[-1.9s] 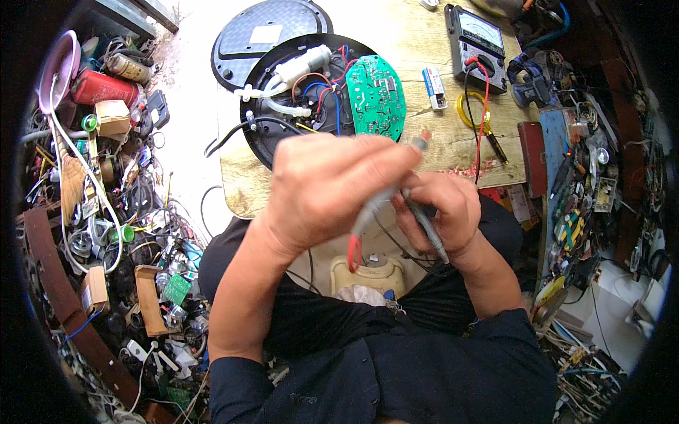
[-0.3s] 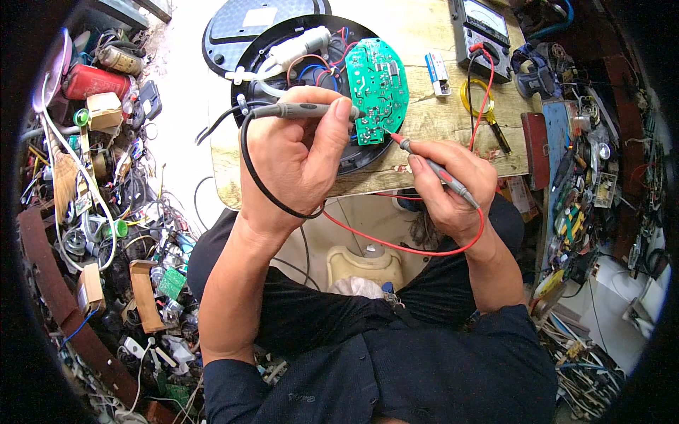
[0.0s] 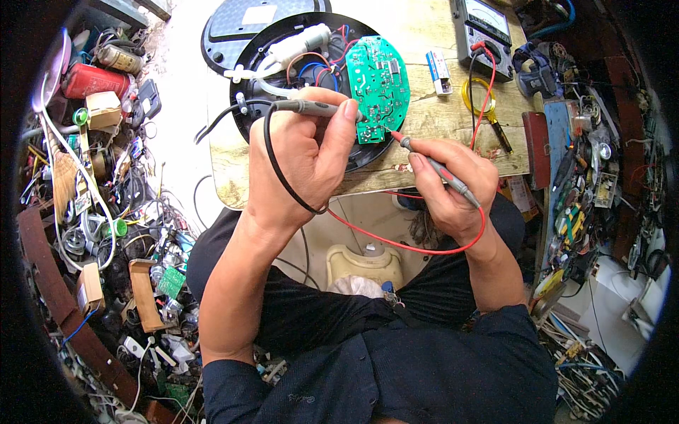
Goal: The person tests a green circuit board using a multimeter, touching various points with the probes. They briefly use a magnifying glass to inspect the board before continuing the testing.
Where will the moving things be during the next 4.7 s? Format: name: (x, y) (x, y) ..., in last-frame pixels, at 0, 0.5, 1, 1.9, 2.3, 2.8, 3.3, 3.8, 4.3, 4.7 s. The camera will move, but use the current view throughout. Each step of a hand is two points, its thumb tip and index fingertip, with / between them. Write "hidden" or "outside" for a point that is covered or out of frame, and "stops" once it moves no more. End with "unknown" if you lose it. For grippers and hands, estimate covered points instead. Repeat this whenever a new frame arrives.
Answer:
grey multimeter probe with red lead: (437, 169) (436, 168) (436, 168) (432, 169) (433, 168) (434, 167) (435, 166) (431, 168) (424, 167) (429, 232)
grey multimeter probe with black lead: (315, 108) (321, 108) (328, 108) (332, 113) (337, 113) (336, 111) (337, 111) (337, 111) (331, 109) (402, 213)
left hand: (350, 106)/(344, 111) (355, 108)/(347, 114) (359, 110)/(352, 114) (360, 115)/(352, 119) (363, 117)/(353, 117) (364, 117)/(353, 117) (365, 117)/(354, 117) (364, 116)/(353, 116) (360, 111)/(351, 113) (410, 190)/(429, 173)
right hand: (415, 160)/(415, 141) (416, 160)/(412, 142) (415, 160)/(412, 143) (411, 162)/(407, 142) (411, 160)/(407, 141) (412, 160)/(409, 142) (414, 160)/(408, 142) (409, 161)/(406, 145) (402, 159)/(402, 143) (403, 203)/(418, 201)

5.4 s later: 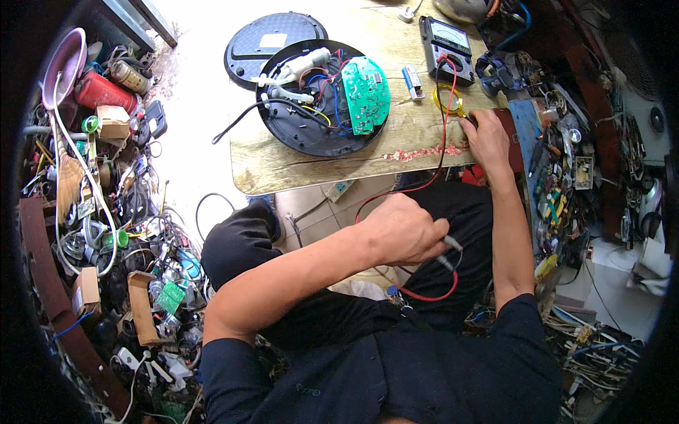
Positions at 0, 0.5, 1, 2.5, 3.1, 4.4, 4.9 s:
grey multimeter probe with red lead: (443, 261) (429, 270) stops
grey multimeter probe with black lead: (450, 242) (445, 254) (444, 254) (439, 254) (440, 254) (442, 258) (442, 259)
gold-rimmed magnifying glass: (454, 107) (497, 105) (396, 112) (385, 140) stops
left hand: (441, 247)/(424, 234) (432, 259)/(412, 247) (428, 255)/(412, 252) (416, 246)/(424, 238) (418, 246)/(428, 236) (421, 249)/(434, 235) (423, 250)/(436, 236)
right hand: (464, 120)/(473, 114) (497, 123)/(499, 122) (408, 138)/(412, 125) (409, 167)/(409, 148) stops

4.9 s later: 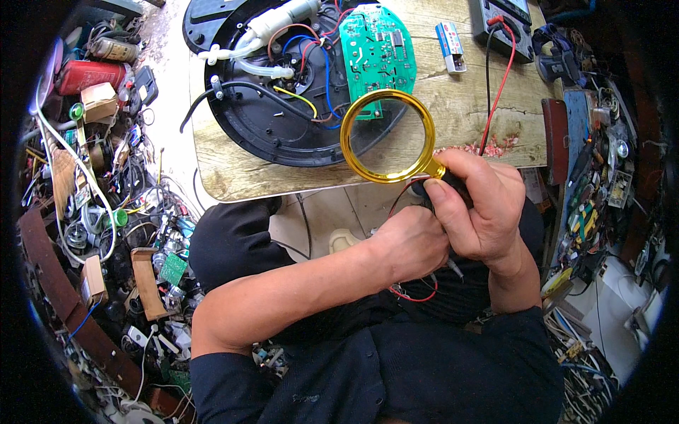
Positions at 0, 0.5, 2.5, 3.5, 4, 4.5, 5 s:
gold-rimmed magnifying glass: (400, 145) (400, 140) (398, 143) (402, 145) (403, 147) (402, 146) (412, 138)

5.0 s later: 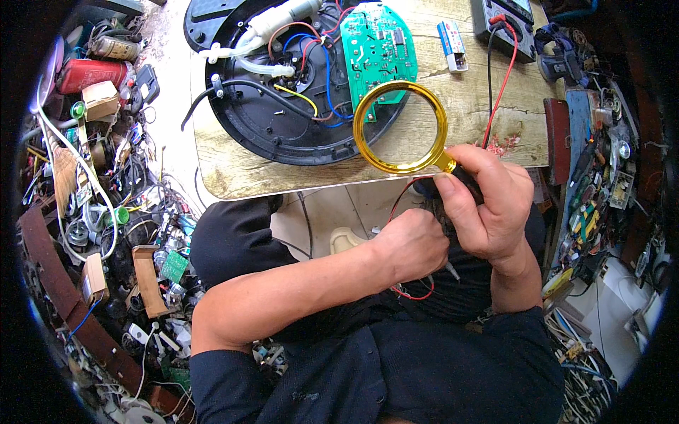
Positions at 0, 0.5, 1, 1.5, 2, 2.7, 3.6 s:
gold-rimmed magnifying glass: (413, 137) (413, 135) (411, 137) (408, 139) (406, 135) (399, 134) (402, 143)
left hand: (430, 257)/(447, 238) (430, 258)/(446, 239) (428, 259)/(445, 240) (428, 260)/(445, 241) (427, 259)/(439, 242) (421, 248)/(413, 248) (422, 258)/(430, 240)
right hand: (441, 177)/(447, 149) (441, 176)/(447, 149) (438, 179)/(446, 151) (436, 182)/(444, 153) (434, 177)/(440, 150) (428, 171)/(432, 148) (432, 182)/(438, 155)

